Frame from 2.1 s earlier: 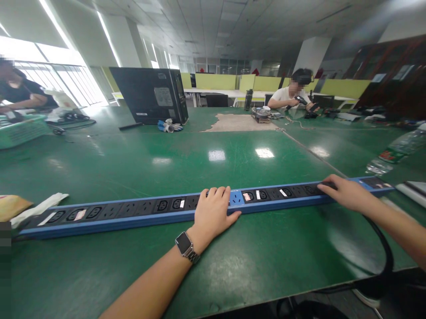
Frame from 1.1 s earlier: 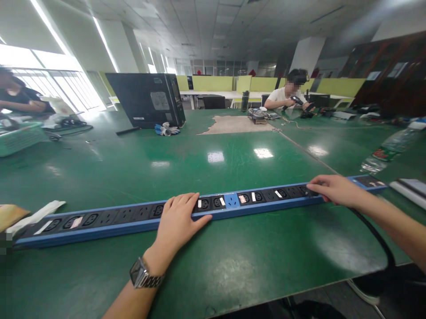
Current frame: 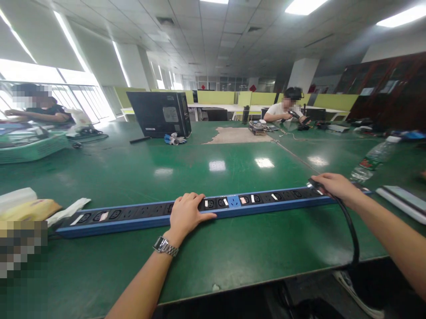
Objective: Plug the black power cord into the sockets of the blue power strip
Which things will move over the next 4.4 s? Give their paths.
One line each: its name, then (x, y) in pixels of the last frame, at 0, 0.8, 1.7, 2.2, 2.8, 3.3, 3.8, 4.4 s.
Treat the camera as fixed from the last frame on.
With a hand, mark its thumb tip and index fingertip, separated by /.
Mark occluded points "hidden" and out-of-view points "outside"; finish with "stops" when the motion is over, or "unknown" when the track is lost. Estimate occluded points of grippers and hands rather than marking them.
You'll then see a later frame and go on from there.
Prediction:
black power cord with plug: (315, 183) (308, 186) (316, 195) (313, 198) (295, 196) (270, 199) (270, 201) (276, 202)
left hand: (215, 214)/(204, 198) (212, 220)/(202, 202) (212, 218)/(203, 201) (210, 219)/(202, 202) (216, 216)/(204, 203) (216, 216)/(205, 203) (217, 216)/(207, 202) (274, 201)/(278, 193)
right hand: (310, 176)/(311, 182) (310, 183)/(310, 186) (313, 190)/(317, 196) (309, 194)/(313, 198) (295, 190)/(301, 196) (268, 192)/(274, 197) (265, 197)/(272, 200) (277, 184)/(281, 192)

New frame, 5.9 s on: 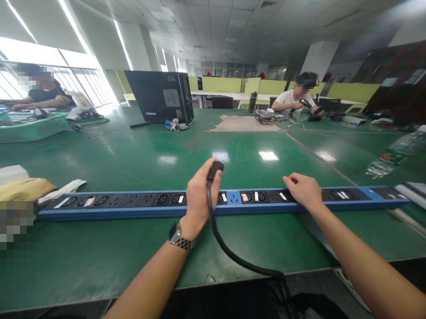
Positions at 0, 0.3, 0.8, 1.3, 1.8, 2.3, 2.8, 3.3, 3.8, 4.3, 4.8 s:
black power cord with plug: (216, 168) (185, 186) (188, 193) (190, 197) (190, 179) (234, 192) (234, 197) (253, 168) (278, 192) stops
left hand: (219, 175)/(217, 163) (187, 188)/(188, 178) (189, 199)/(193, 188) (192, 200)/(196, 190) (196, 191)/(197, 174) (232, 197)/(236, 186) (237, 208)/(232, 184) (236, 211)/(229, 189) stops
right hand: (284, 177)/(287, 185) (283, 177)/(286, 186) (282, 178)/(286, 186) (282, 179)/(286, 186) (282, 178)/(285, 186) (282, 179)/(286, 186) (262, 189)/(265, 202) (259, 174)/(261, 188) (284, 190)/(288, 199) (280, 193)/(285, 204) (285, 187)/(281, 201)

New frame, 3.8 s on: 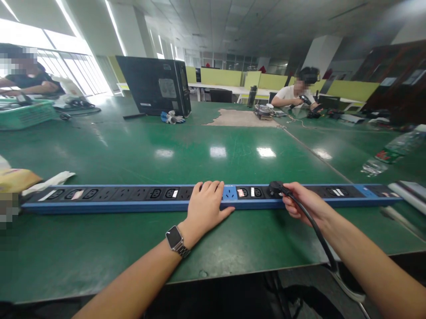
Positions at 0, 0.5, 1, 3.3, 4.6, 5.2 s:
black power cord with plug: (276, 189) (272, 191) (273, 189) (359, 191) (328, 187) (326, 190)
right hand: (282, 187)/(285, 196) (278, 190)/(282, 202) (283, 184)/(278, 198) (364, 183)/(368, 201) (331, 179)/(337, 197) (329, 183)/(338, 198)

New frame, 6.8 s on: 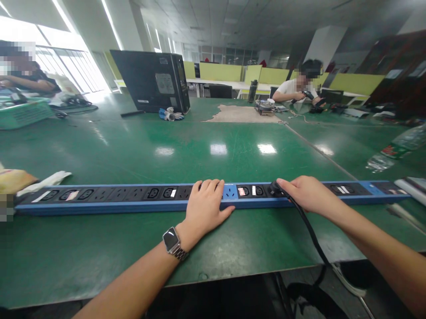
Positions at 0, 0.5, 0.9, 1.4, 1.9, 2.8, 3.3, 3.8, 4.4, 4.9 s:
black power cord with plug: (276, 188) (274, 190) (282, 173) (226, 187) (234, 194) (180, 187) (180, 194) (226, 185) (233, 194) (234, 184)
left hand: (233, 206)/(226, 183) (266, 208)/(266, 179) (281, 182)/(288, 173) (230, 190)/(230, 181) (231, 198)/(241, 185) (183, 194)/(186, 180) (185, 195)/(189, 179) (232, 187)/(232, 175) (232, 197)/(241, 184) (230, 202)/(228, 181)
right hand: (276, 181)/(294, 202) (283, 171)/(291, 187) (287, 173)/(292, 185) (286, 174)/(290, 184) (285, 177)/(289, 186) (284, 177)/(288, 186) (284, 178)/(288, 186) (284, 177)/(287, 186) (274, 175)/(274, 192) (230, 181)/(237, 200)

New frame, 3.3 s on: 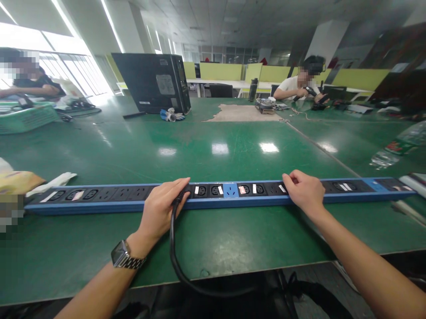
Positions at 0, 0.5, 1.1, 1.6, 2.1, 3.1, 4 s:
black power cord with plug: (181, 193) (226, 184) (234, 193) (233, 182) (282, 185) (273, 187) (329, 185)
left hand: (186, 194)/(189, 179) (232, 186)/(232, 174) (233, 196)/(241, 182) (230, 200)/(229, 180) (238, 203)/(232, 182) stops
right hand: (284, 175)/(289, 184) (284, 175)/(288, 184) (274, 173)/(274, 190) (230, 180)/(237, 199) (290, 185)/(297, 199) (278, 188)/(274, 196) (333, 180)/(344, 196)

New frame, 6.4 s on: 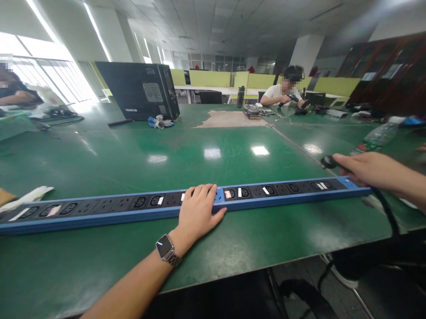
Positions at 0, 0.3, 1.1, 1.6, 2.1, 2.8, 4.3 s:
black power cord with plug: (329, 161) (310, 184) (282, 177) (261, 188) (261, 191) (220, 192) (166, 194)
left hand: (225, 207)/(218, 187) (225, 208)/(219, 187) (224, 208)/(219, 188) (225, 208)/(219, 188) (225, 207)/(218, 188) (215, 206)/(213, 181) (168, 195)/(167, 189)
right hand: (333, 156)/(344, 174) (308, 177)/(322, 194) (283, 169)/(298, 191) (256, 182)/(276, 197) (256, 184)/(274, 203) (222, 187)/(223, 206) (259, 179)/(264, 189)

